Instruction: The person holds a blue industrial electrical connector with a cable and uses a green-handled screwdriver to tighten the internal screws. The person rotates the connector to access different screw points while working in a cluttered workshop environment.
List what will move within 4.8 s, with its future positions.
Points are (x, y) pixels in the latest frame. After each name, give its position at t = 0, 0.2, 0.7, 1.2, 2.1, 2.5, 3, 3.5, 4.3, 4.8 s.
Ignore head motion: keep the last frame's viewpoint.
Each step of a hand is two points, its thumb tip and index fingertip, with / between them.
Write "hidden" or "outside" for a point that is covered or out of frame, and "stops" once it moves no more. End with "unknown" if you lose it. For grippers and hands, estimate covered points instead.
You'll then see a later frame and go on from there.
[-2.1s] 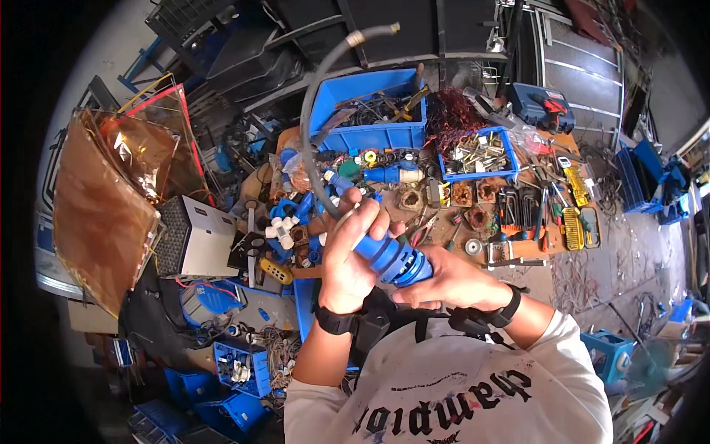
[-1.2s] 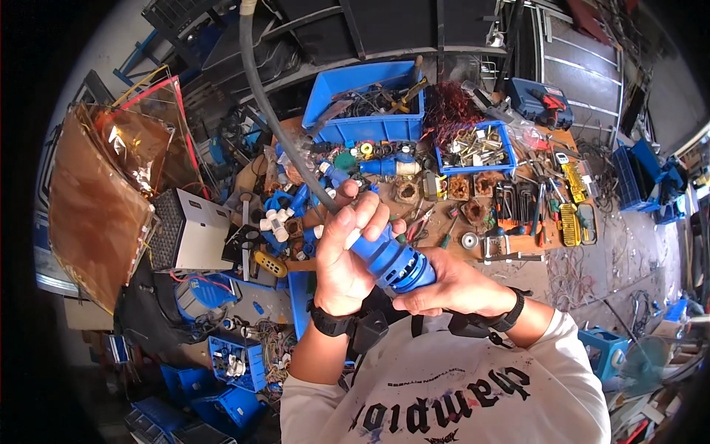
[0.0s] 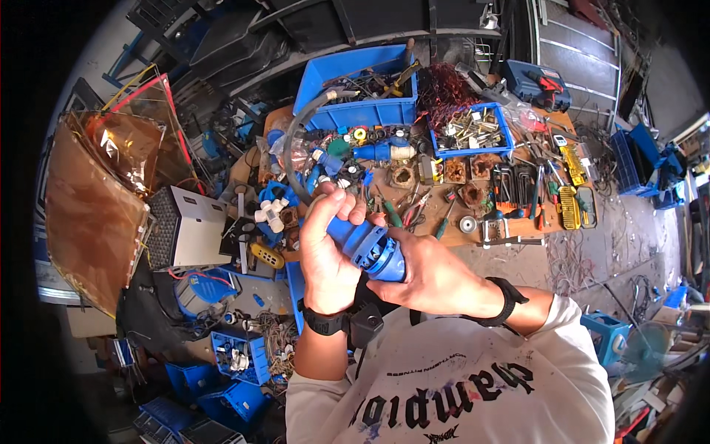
blue industrial connector with cable: (362, 243) (363, 247) (360, 248) (365, 252) (387, 239) (406, 279) (412, 321) (416, 333) (415, 343) (418, 344)
left hand: (338, 192)/(335, 189) (339, 196)/(338, 188) (339, 198)/(338, 192) (343, 199)/(342, 194) (343, 263)/(320, 210) (382, 266)/(392, 247) (386, 318)/(393, 300) (383, 329)/(400, 310) (390, 346)/(406, 320) (391, 349)/(410, 323)
right hand: (380, 290)/(383, 253) (376, 289)/(379, 268) (369, 296)/(370, 280) (374, 301)/(372, 273) (402, 296)/(401, 278) (415, 318)/(416, 295) (436, 352)/(422, 317) (443, 362)/(432, 331) (451, 368)/(442, 331) (456, 371)/(447, 339)

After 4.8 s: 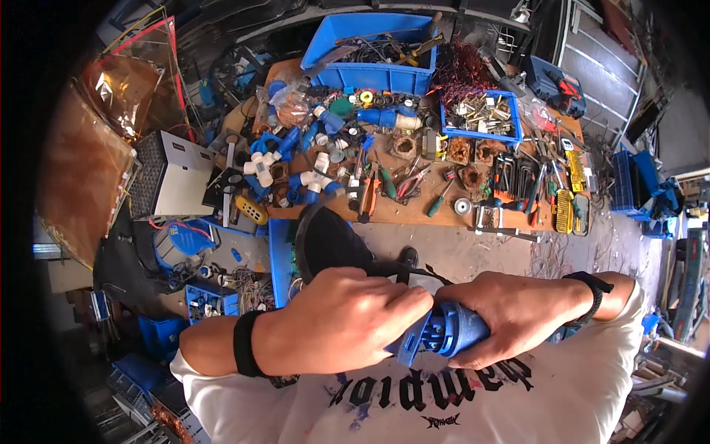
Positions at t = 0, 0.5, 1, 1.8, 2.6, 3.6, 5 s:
blue industrial connector with cable: (418, 331) (414, 333) (406, 336) (389, 294) (386, 301) (396, 262) (408, 221)
left hand: (387, 332)/(413, 307) (396, 335)/(419, 308) (395, 335)/(416, 313) (393, 292)/(396, 260) (392, 281)/(376, 266) (369, 253)/(371, 229) (372, 250)/(375, 197)
right hand: (457, 365)/(448, 329) (458, 372)/(431, 333) (454, 370)/(434, 339) (427, 349)/(421, 318) (435, 351)/(416, 315) (436, 316)/(410, 269) (472, 206)/(429, 238)

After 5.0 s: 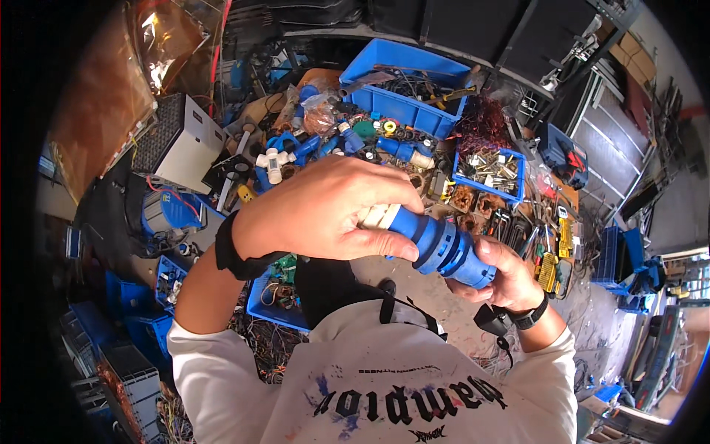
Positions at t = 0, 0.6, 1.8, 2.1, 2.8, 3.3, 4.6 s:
blue industrial connector with cable: (433, 241) (447, 223) (441, 231) (426, 227) (407, 228) (407, 233) (404, 243)
left hand: (399, 258)/(412, 213) (408, 244)/(429, 190) (399, 215)/(428, 190) (386, 214)/(412, 184) (395, 206)/(408, 191) (409, 196)/(405, 187) (409, 188)/(411, 188)
right hand: (489, 239)/(440, 262) (471, 262)/(473, 221) (469, 282)/(477, 221) (438, 276)/(443, 232) (417, 271)/(434, 231) (412, 270)/(429, 236) (409, 285)/(417, 248)

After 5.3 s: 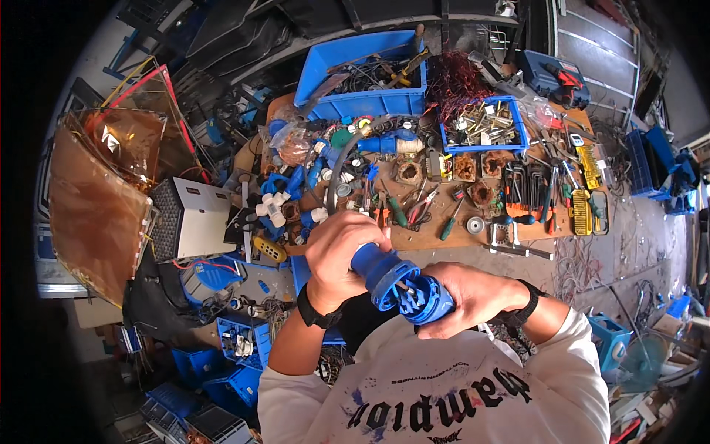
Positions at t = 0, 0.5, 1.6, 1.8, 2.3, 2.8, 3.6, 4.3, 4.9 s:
blue industrial connector with cable: (395, 282) (398, 265) (385, 286) (387, 296) (384, 303) (390, 261) (395, 246) (364, 249) (367, 256)
left hand: (393, 234)/(383, 234) (393, 240)/(383, 227) (374, 261)/(365, 248) (372, 267)/(366, 256) (376, 269)/(370, 259) (378, 243)/(384, 204) (413, 264)/(406, 240) (377, 259)/(376, 255) (384, 267)/(379, 257)
right hand: (424, 343)/(405, 310) (423, 326)/(427, 309) (415, 323)/(410, 277) (416, 331)/(407, 289) (410, 334)/(410, 294) (406, 298)/(419, 266) (401, 277)/(414, 251) (437, 253)/(443, 242) (439, 246)/(445, 236)

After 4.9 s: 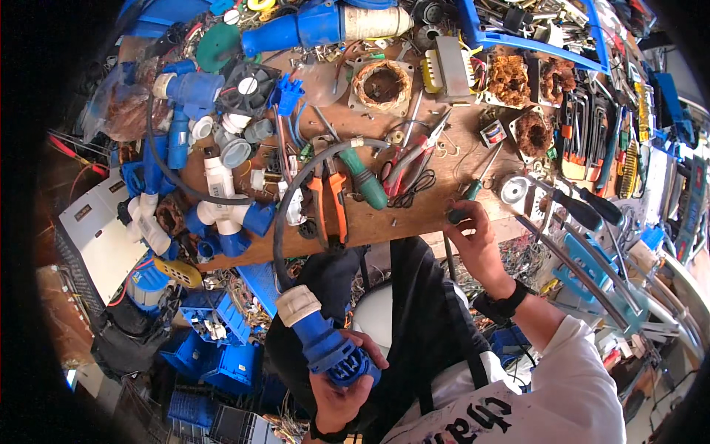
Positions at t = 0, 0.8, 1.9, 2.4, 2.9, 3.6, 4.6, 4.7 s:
blue industrial connector with cable: (327, 346) outside (235, 393) (243, 398) (247, 411) hidden hidden hidden
small green-handled screwdriver: (477, 185) (532, 260) (452, 165) stops
left hand: (374, 373)/(354, 339) outside/(346, 440) (271, 428)/(265, 379) (260, 421)/(260, 385) (256, 429)/(269, 397) unknown
right hand: (447, 229)/(457, 208) (522, 327)/(544, 312) (412, 233)/(415, 202) (376, 212)/(359, 184) (389, 217)/(379, 191) unknown

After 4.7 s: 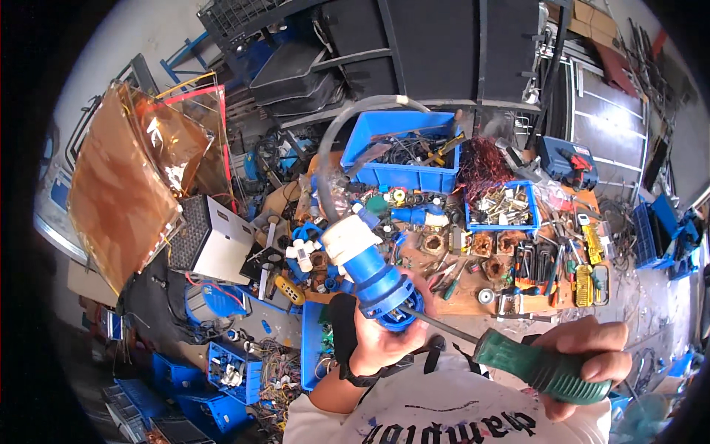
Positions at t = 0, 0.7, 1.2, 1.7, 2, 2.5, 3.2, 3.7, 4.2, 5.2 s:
blue industrial connector with cable: (378, 283) (393, 286) (389, 280) (378, 280) (376, 281) (377, 276) (369, 261) (368, 261) (366, 266) (373, 282)
large green-handled screwdriver: (510, 355) (529, 350) (509, 361) (498, 354) (495, 349) (505, 332) (486, 314) (485, 326) (480, 324) (477, 328)
left hand: (432, 321)/(407, 276) (446, 306)/(422, 267) (438, 313)/(417, 267) (432, 302)/(406, 265) (430, 300)/(403, 264) (430, 299)/(404, 264) (419, 285)/(396, 263) (416, 285)/(394, 262) (420, 292)/(394, 270) (415, 312)/(393, 289)
right hand: (540, 421)/(592, 366) (537, 404)/(589, 359) (506, 426)/(561, 402) (498, 415)/(560, 375) (492, 408)/(552, 358) (517, 389)/(550, 338) (503, 363)/(524, 322) (498, 386)/(515, 342) (492, 381)/(511, 336) (496, 370)/(537, 334)

